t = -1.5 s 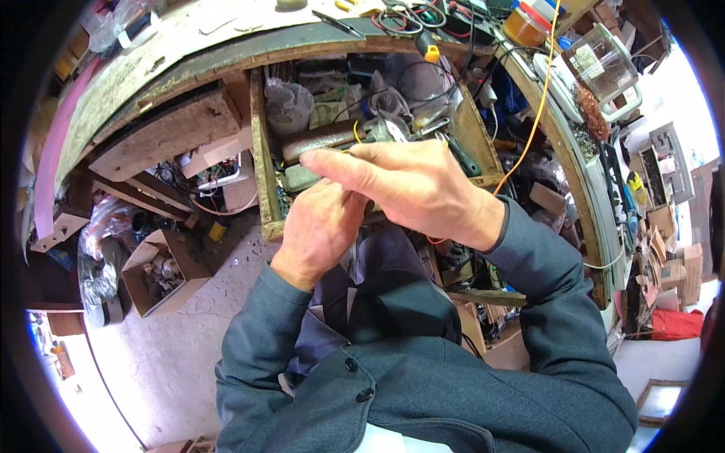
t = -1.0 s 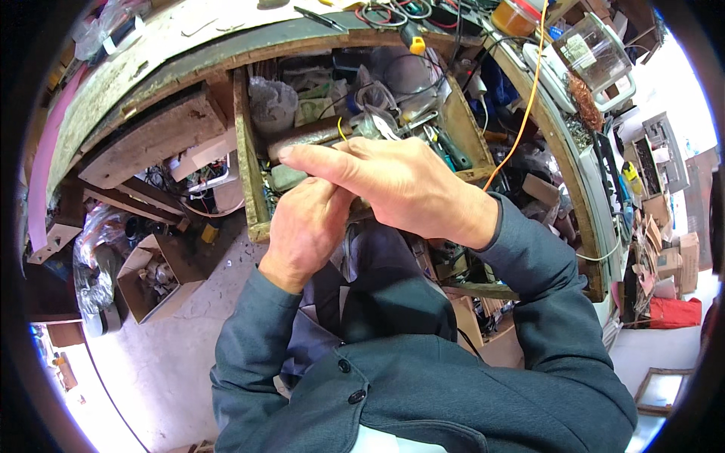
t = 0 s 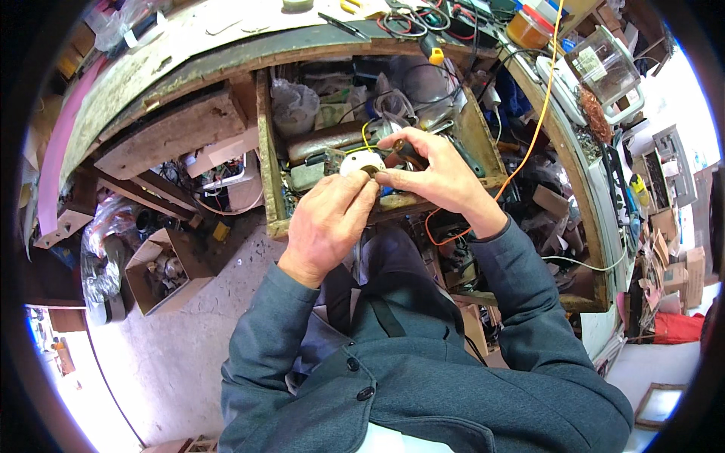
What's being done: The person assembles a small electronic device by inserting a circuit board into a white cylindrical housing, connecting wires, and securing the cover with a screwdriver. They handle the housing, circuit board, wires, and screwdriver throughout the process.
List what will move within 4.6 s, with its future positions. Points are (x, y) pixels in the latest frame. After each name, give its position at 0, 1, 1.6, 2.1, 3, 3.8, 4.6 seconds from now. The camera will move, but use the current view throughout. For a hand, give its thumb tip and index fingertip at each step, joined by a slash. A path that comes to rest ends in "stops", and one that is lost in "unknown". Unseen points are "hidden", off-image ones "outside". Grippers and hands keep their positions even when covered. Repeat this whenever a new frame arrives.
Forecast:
white cylindrical housing: (361, 168) (357, 165) (338, 153) (302, 141) (330, 153) (334, 170) (321, 148)
black and yellow screwdriver: (406, 153) (401, 149) (405, 137) hidden hidden hidden hidden
left hand: (366, 206)/(375, 183) (362, 186)/(347, 147) (347, 170)/(323, 138) (298, 148)/(290, 132) (315, 178)/(326, 134) (331, 204)/(335, 140) (332, 185)/(323, 123)
right hand: (382, 178)/(381, 151) (370, 169)/(377, 140) (393, 148)/(396, 138) (401, 167)/(409, 155) (359, 165)/(361, 130) (322, 154)/(327, 132) (343, 201)/(342, 185)

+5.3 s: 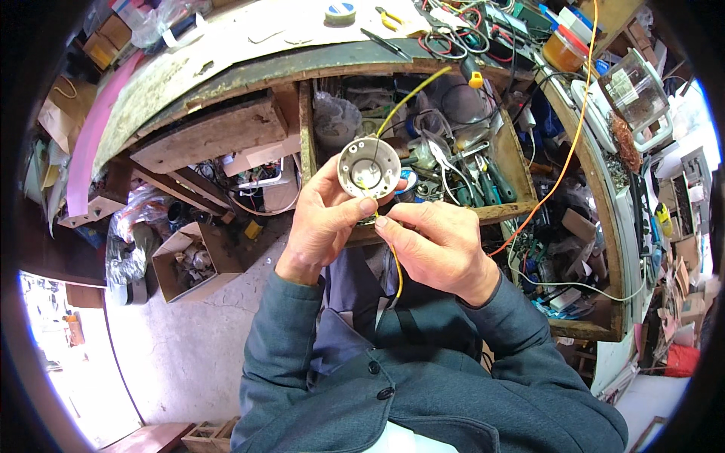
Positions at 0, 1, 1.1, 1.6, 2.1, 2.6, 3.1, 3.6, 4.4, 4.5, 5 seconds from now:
green circuit board: hidden (408, 159) (415, 155) (420, 153) (411, 159) (395, 171) (386, 191) (376, 179) (378, 186) stops
left hand: (378, 202)/(375, 146) (363, 208)/(376, 158) (369, 204)/(373, 155) (381, 196)/(375, 149) (382, 199)/(373, 144) (379, 197)/(361, 139) (382, 205)/(356, 143) (386, 208)/(358, 145) (392, 217)/(357, 149) stops
right hand: (393, 238)/(383, 225) (420, 172)/(411, 136) (425, 168)/(418, 131) (436, 166)/(427, 128) (428, 169)/(421, 129) (409, 194)/(404, 141) (400, 216)/(397, 161) (394, 210)/(394, 160) (398, 211)/(397, 161) stops

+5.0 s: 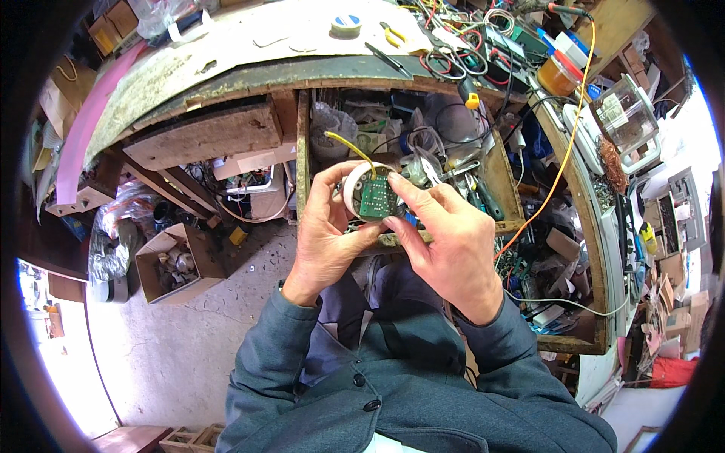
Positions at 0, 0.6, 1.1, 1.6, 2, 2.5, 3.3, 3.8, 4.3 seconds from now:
green circuit board: (377, 197) (377, 195) (373, 192) (370, 183) (367, 183) (364, 180) (366, 187) stops
left hand: (390, 228)/(358, 162) (388, 227)/(359, 162) (366, 210)/(360, 163) (357, 185)/(380, 166) (352, 183)/(382, 166) (345, 177)/(378, 169) (356, 192)/(379, 166) (357, 192)/(370, 165) (357, 192)/(371, 165)
right hand: (395, 223)/(395, 174) (394, 220)/(397, 174) (383, 219)/(393, 176) (412, 190)/(397, 171) (408, 188)/(395, 175) (403, 192)/(389, 176) (408, 204)/(391, 184) (383, 230)/(380, 217) (392, 233)/(388, 221)

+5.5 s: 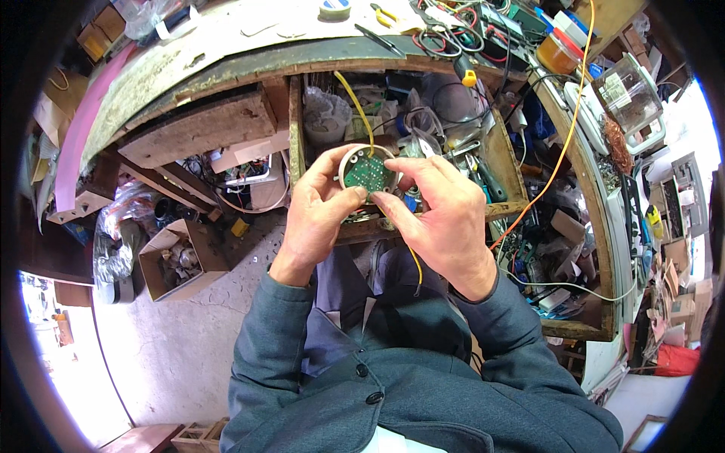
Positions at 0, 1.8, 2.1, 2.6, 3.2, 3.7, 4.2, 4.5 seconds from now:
tape roll with blue and white label: (334, 9) (334, 9) (334, 9) (334, 9) outside outside (309, 8) (309, 8)
right hand: (383, 197)/(393, 164) (380, 201)/(381, 173) (392, 173)/(390, 151) (394, 37)/(397, 34) outside (309, 5)/outside (349, 4)/(352, 3) (352, 10)/(351, 7)

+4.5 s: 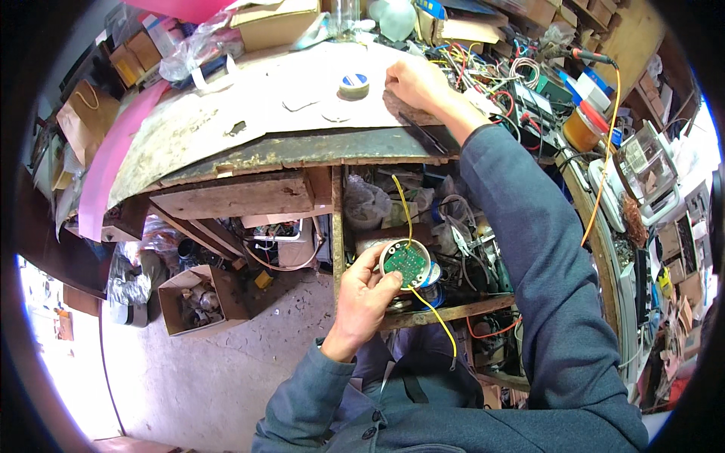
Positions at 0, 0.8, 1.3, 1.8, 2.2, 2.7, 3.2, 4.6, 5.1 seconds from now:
orange power cord: (600, 187) (600, 187) (600, 187) (600, 187) (600, 187) (600, 187) (600, 187) (600, 187) (555, 243)
left hand: (400, 275)/(399, 245) (395, 265)/(396, 237) (406, 263)/(407, 239) (413, 263)/(413, 246) (410, 266)/(413, 243) (413, 268)/(414, 244) (412, 268)/(414, 244) (387, 265)/(398, 245) (383, 265)/(394, 244)
right hand: (390, 84)/(390, 79) (402, 66)/(401, 65) (409, 264)/(411, 256) (413, 271)/(415, 262) (413, 267)/(408, 257) (413, 266)/(410, 260) (414, 268)/(414, 260) (593, 289)/(581, 286) (535, 231)/(529, 226)

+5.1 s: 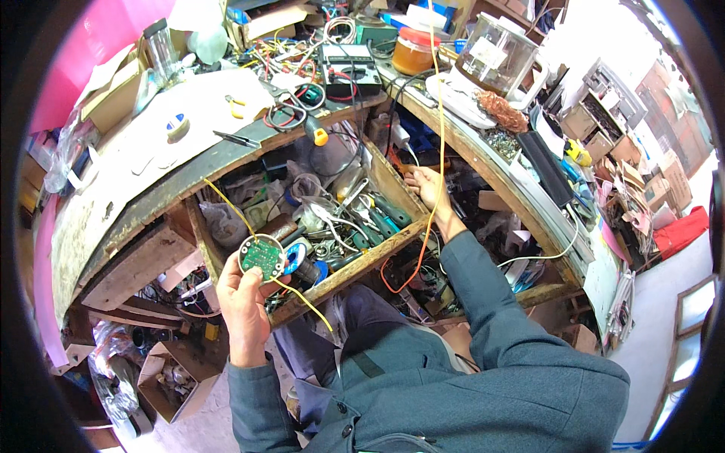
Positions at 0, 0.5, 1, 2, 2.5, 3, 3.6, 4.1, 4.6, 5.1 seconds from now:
white cylindrical housing: (262, 258) (271, 255) (280, 250) (245, 249) (227, 248) (226, 252) (214, 259) (233, 258) (261, 247) (272, 250)
green circuit board: (261, 258) (270, 256) (278, 250) (245, 249) (227, 248) (227, 253) (213, 261) (233, 258) (261, 248) (271, 250)
black and yellow screwdriver: (340, 263) (340, 263) (340, 263) (340, 263) (340, 263) (340, 263) (340, 263) (340, 263) (339, 258) (285, 238)
orange power cord: (442, 170) (458, 138) (461, 115) (441, 143) (408, 123) stops
left hand: (254, 268)/(257, 246) (265, 265)/(265, 244) (272, 261)/(271, 239) (242, 259)/(243, 239) (223, 261)/(226, 237) (222, 264)/(223, 240) (208, 271)/(210, 247) (228, 267)/(227, 245) (254, 257)/(256, 236) (264, 259)/(268, 237)
right hand: (413, 169)/(408, 167) (382, 164)/(385, 151) (392, 168)/(393, 157) (467, 209)/(459, 203) (369, 224)/(366, 220) (341, 249)/(341, 242) (367, 182)/(362, 180) (354, 222)/(347, 218) (352, 262)/(343, 252) (296, 244)/(290, 229)

